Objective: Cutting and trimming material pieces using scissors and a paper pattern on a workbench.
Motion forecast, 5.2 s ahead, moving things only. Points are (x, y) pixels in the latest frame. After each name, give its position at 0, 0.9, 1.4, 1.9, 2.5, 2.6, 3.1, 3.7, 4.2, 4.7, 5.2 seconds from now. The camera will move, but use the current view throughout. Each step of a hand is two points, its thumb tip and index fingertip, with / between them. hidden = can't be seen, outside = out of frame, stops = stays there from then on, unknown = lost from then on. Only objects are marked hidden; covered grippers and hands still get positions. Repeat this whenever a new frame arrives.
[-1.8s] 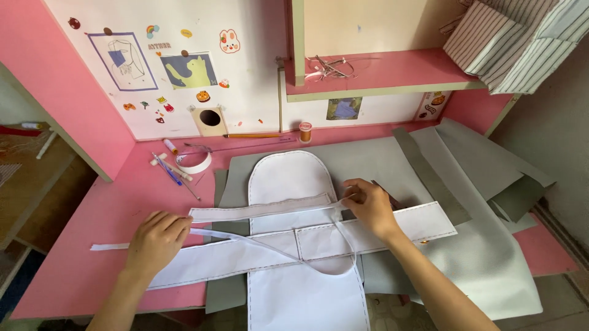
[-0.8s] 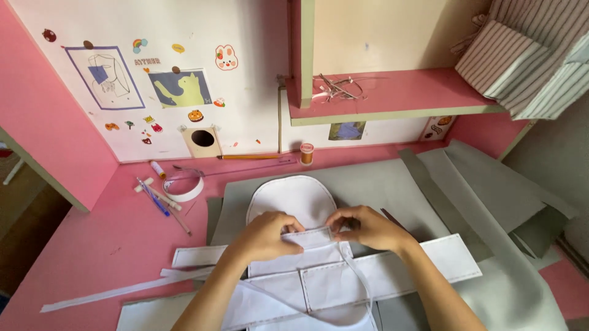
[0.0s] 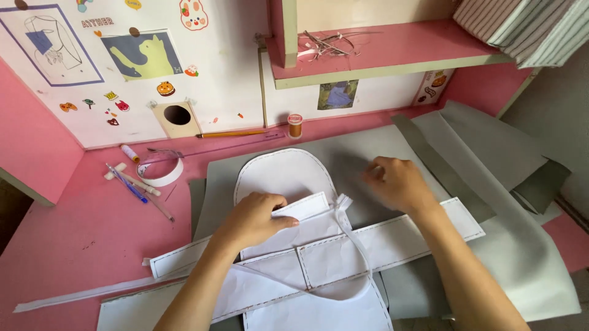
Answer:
narrow white paper pattern strip: (274, 219) (249, 180) (278, 201) (287, 171) (273, 149) (252, 141) (189, 118) (180, 129) (199, 128) (196, 126) (195, 126)
orange-handled scissors: hidden (312, 177) (317, 192) (330, 183) (313, 179) (307, 178) (306, 177) (290, 179) (287, 191) stops
left hand: (292, 223)/(286, 214) (226, 155)/(225, 136) (265, 171)/(260, 156) (263, 181)/(254, 160) (281, 182)/(279, 171) (266, 170)/(264, 161) (225, 156)/(198, 136) (239, 161)/(189, 130) (253, 171)/(205, 130) (251, 171)/(209, 130) (250, 173)/(211, 132)
right hand: (361, 181)/(370, 178) (287, 193)/(287, 171) (287, 209)/(293, 199) (300, 192)/(306, 183) (304, 178)/(297, 165) (294, 183)/(288, 178) (296, 199)/(285, 177) (294, 206)/(282, 179) (286, 213)/(276, 188) stops

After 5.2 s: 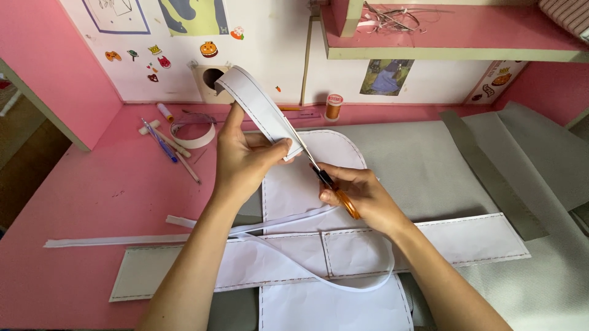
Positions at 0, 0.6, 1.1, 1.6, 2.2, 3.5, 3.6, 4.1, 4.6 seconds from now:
left hand: (290, 143)/(255, 94) (289, 143)/(257, 95) (290, 145)/(259, 96) (289, 144)/(263, 99) (288, 145)/(264, 100) (294, 148)/(273, 105) (294, 148)/(272, 103) (287, 135)/(250, 88) (290, 137)/(248, 84)

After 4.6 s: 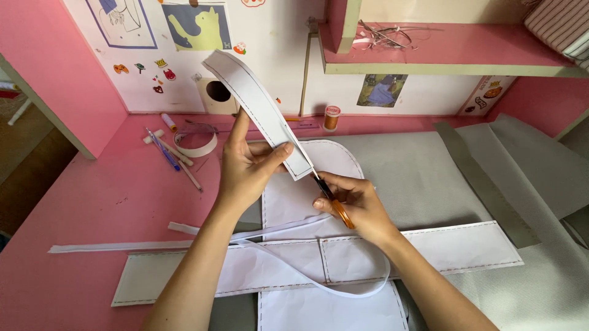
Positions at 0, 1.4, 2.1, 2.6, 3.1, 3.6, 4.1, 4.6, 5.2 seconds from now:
narrow white paper pattern strip: (246, 89) (251, 91) (246, 97) (252, 95) (251, 96) (242, 91) (252, 96) (252, 97) (259, 101)
left hand: (289, 147)/(250, 97) (295, 149)/(252, 96) (286, 144)/(238, 96) (291, 150)/(242, 95) (292, 149)/(242, 95) (289, 149)/(236, 94) (290, 150)/(240, 93) (290, 149)/(239, 93) (292, 152)/(245, 96)
right hand: (317, 203)/(319, 176) (314, 205)/(317, 175) (315, 206)/(315, 177) (318, 204)/(316, 175) (318, 205)/(316, 178) (314, 204)/(312, 180) (311, 203)/(310, 182) (310, 203)/(309, 182) (316, 207)/(312, 177)

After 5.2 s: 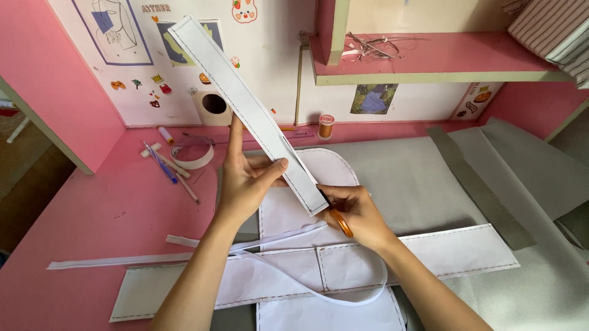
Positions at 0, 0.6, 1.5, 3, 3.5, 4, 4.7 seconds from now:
narrow white paper pattern strip: (252, 115) (253, 115) (261, 118) (255, 131) (273, 133) (273, 134) (268, 142)
left hand: (286, 163)/(239, 110) (285, 160)/(235, 102) (290, 158)/(252, 108) (280, 155)/(246, 117) (293, 165)/(255, 117) (292, 164)/(254, 117) (282, 158)/(246, 119)

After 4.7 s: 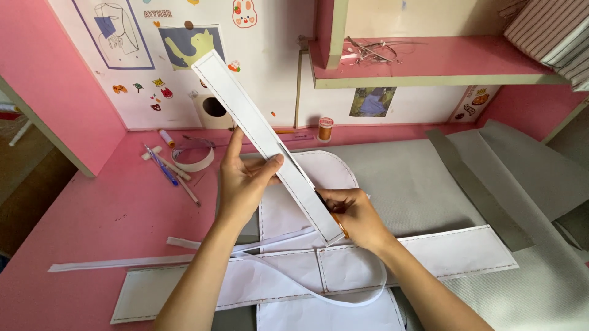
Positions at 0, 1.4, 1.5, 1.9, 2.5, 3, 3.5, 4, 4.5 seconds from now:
narrow white paper pattern strip: (268, 144) (286, 157) (284, 158) (283, 157) (292, 168) (290, 167) (286, 175) (296, 182) (297, 182)
left hand: (281, 160)/(246, 122) (296, 169)/(260, 126) (294, 168)/(260, 125) (283, 163)/(259, 130) (290, 169)/(260, 131) (290, 169)/(258, 129) (282, 163)/(255, 126) (286, 167)/(253, 127) (287, 168)/(255, 129)

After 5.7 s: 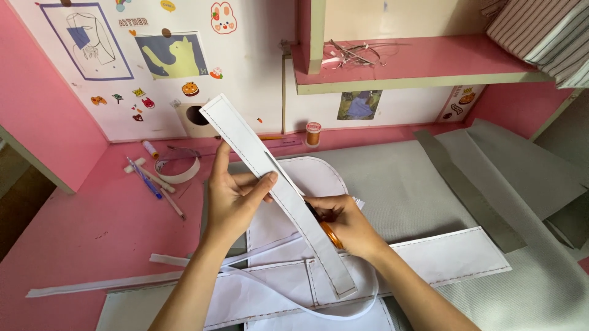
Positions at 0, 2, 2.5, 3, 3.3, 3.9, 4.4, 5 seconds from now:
narrow white paper pattern strip: (283, 191) (251, 210) (253, 205) (254, 195) (258, 187) (254, 163) (286, 186) (298, 194)
orange-handled scissors: (310, 209) (322, 205) (322, 205) (322, 205) (328, 203) (333, 194) (322, 205) (320, 204)
left hand: (272, 178)/(236, 137) (258, 179)/(233, 162) (261, 177)/(234, 159) (263, 173)/(239, 151) (258, 163)/(260, 161) (248, 154)/(250, 158) (275, 165)/(275, 170) (289, 172)/(285, 183)

